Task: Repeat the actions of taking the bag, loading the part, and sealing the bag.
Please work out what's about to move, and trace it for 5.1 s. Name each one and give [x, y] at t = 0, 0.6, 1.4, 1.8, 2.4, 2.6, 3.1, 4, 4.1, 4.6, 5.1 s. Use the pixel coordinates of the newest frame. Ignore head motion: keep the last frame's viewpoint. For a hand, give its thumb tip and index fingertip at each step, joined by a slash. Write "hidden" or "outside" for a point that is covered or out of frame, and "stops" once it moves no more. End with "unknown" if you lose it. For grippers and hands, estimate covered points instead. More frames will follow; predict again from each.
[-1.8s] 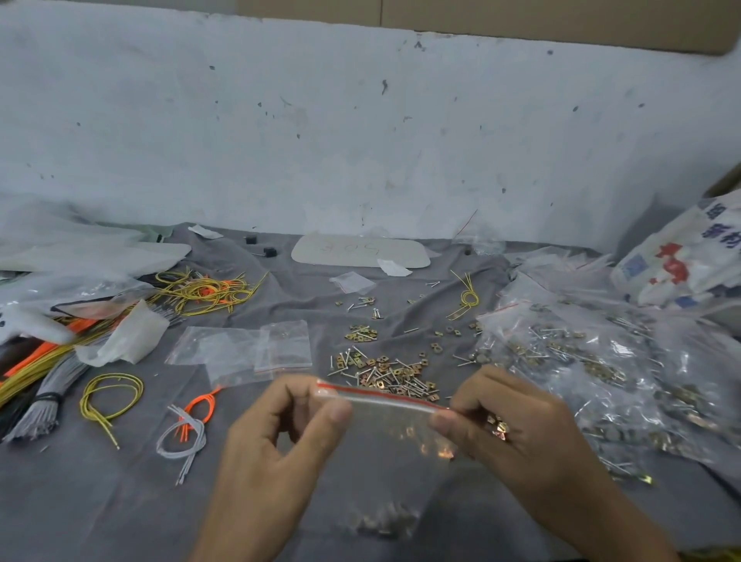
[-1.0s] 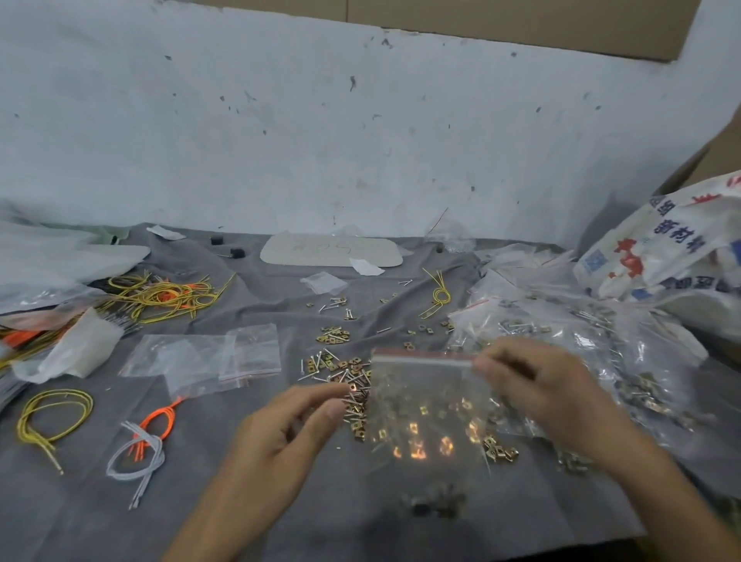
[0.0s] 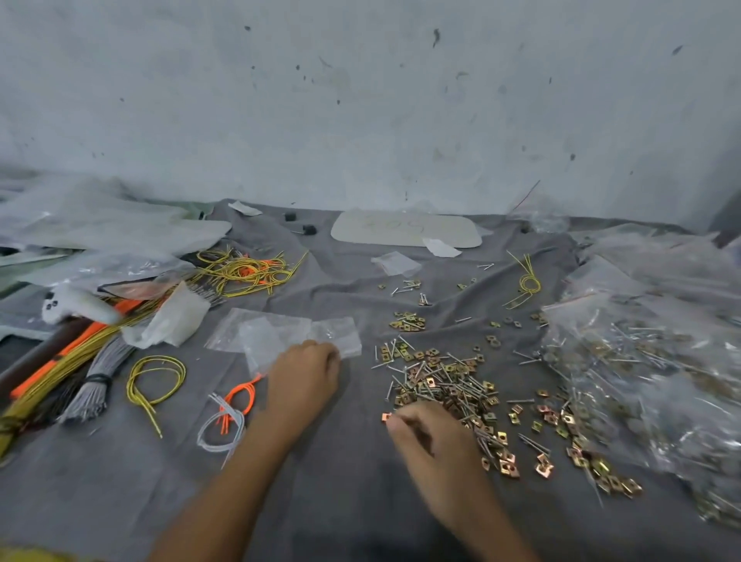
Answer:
small clear zip bag: [332, 341] [330, 406] [341, 414] [335, 425] [307, 416] [303, 410] [297, 407] [292, 406] [292, 407] [293, 412] [290, 415]
silver screw: hidden hidden hidden hidden hidden hidden hidden [396, 340] [399, 335] [383, 351] [350, 407]
left hand: [331, 356]/[335, 357] [339, 442]/[342, 436] [321, 431]/[330, 410] [341, 454]/[356, 415] [337, 431]/[348, 404] [341, 431]/[349, 404] [340, 430]/[348, 402] [339, 427]/[346, 398] [338, 428]/[345, 400] [335, 422]/[342, 396] [331, 422]/[347, 398]
right hand: [389, 421]/[390, 434] [345, 437]/[348, 442] [355, 452]/[341, 440] [350, 456]/[354, 445] [407, 329]/[400, 332] [391, 339]/[391, 338] [391, 350]/[387, 345] [404, 344]/[396, 346] [405, 339]/[399, 338] [391, 356]/[388, 353] [359, 426]/[350, 413]

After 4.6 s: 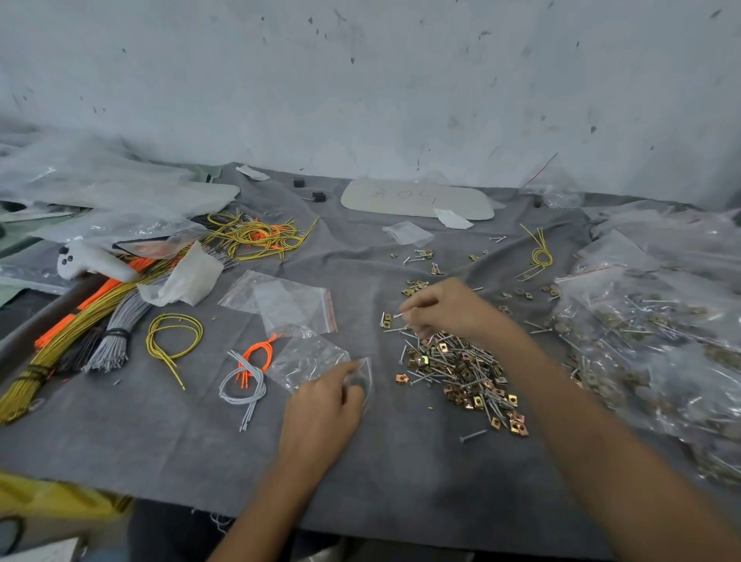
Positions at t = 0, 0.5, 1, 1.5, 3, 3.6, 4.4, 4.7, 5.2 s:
silver screw: [399, 315] [367, 366] [365, 380] [364, 395] hidden hidden hidden hidden hidden
silver screw: hidden hidden hidden hidden [397, 308] [366, 376] [372, 361] hidden hidden
right hand: [407, 320]/[404, 317] [376, 385]/[367, 372] [373, 372]/[362, 370] [408, 317]/[409, 331] [399, 315]/[398, 326] [367, 377]/[368, 383] [377, 368]/[371, 362] [371, 376]/[374, 369] [370, 385]/[358, 378]

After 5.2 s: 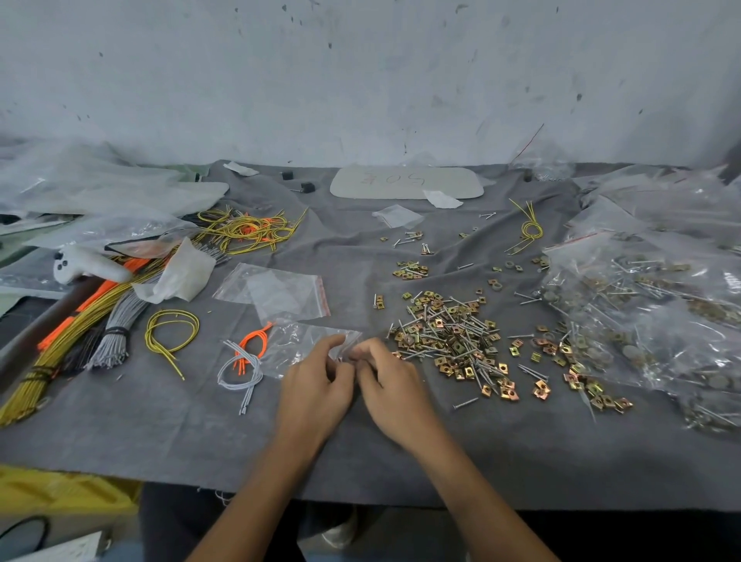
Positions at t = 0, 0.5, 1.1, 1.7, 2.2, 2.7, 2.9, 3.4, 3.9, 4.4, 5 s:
right hand: [362, 362]/[350, 356] [358, 368]/[341, 358] [389, 327]/[394, 324] [368, 360]/[369, 365] [368, 368]/[370, 370] [380, 319]/[376, 316] [381, 305]/[387, 289] [383, 309]/[396, 309] [391, 293]/[386, 300] [348, 368]/[345, 355] [416, 311]/[416, 319]

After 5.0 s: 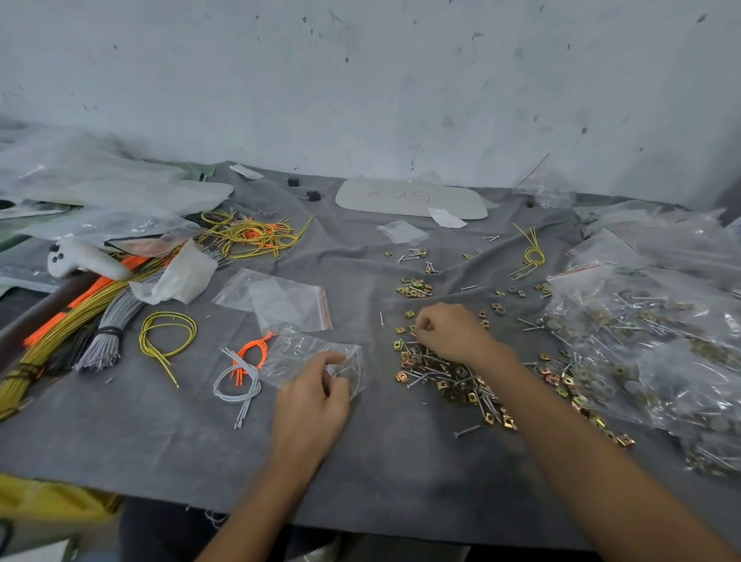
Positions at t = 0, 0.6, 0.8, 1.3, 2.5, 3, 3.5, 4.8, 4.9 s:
square brass clip nut: hidden hidden hidden hidden hidden hidden hidden [401, 320] [375, 339]
right hand: [420, 331]/[419, 339] [411, 327]/[407, 322] [410, 326]/[407, 323] [408, 323]/[404, 324] [375, 365]/[372, 354] [363, 369]/[356, 361] [363, 367]/[361, 363] [402, 323]/[395, 317] [373, 346]/[370, 335]

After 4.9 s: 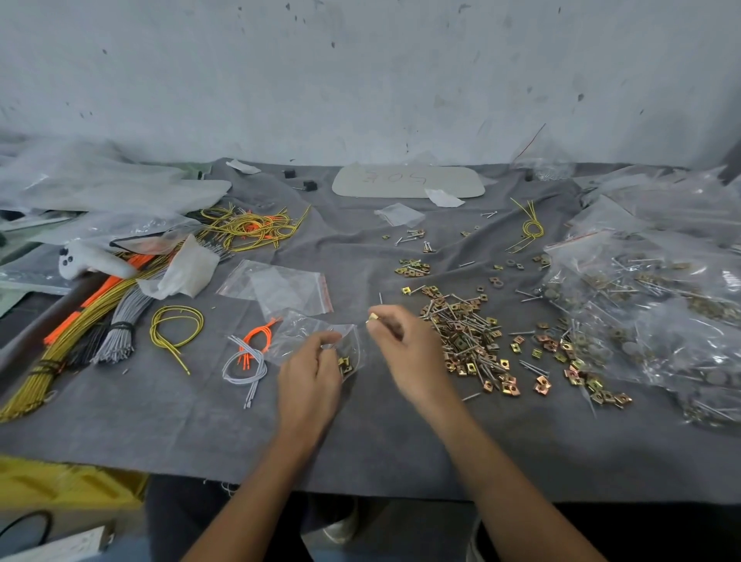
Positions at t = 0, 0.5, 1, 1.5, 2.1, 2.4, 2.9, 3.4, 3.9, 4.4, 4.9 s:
small clear zip bag: [311, 342] [312, 342] [311, 342] [313, 342] [310, 339] [312, 340] [315, 339] [330, 350] [320, 344] stops
square brass clip nut: [373, 316] [358, 345] hidden hidden hidden hidden hidden hidden hidden hidden hidden
left hand: [326, 353]/[341, 337] [326, 352]/[341, 337] [328, 354]/[342, 339] [326, 352]/[343, 339] [328, 354]/[341, 338] [329, 355]/[342, 337] [335, 356]/[343, 338] [296, 355]/[311, 339] [367, 356]/[352, 343] [358, 354]/[349, 346] [348, 357]/[348, 350]
right hand: [371, 323]/[367, 312] [355, 348]/[362, 338] [352, 355]/[347, 347] [402, 304]/[396, 303] [348, 356]/[353, 353] [351, 364]/[343, 357] [359, 362]/[350, 354] [386, 348]/[378, 342] [385, 352]/[379, 347] [624, 396]/[607, 386] [562, 319]/[570, 336]

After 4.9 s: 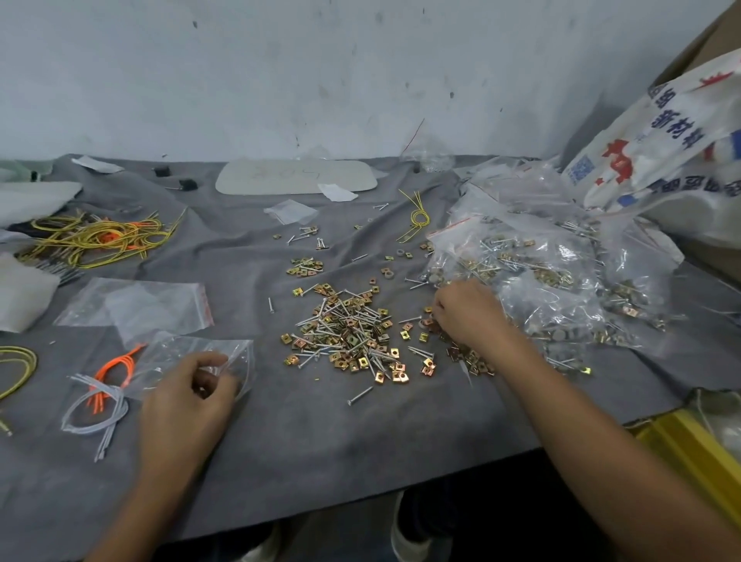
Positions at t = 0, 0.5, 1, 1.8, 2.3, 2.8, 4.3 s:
right hand: [442, 301]/[450, 316] [405, 293]/[409, 300] [348, 316]/[345, 320] [325, 340]/[332, 340] [242, 364]/[247, 363] [234, 379]/[231, 371] [340, 307]/[329, 304]

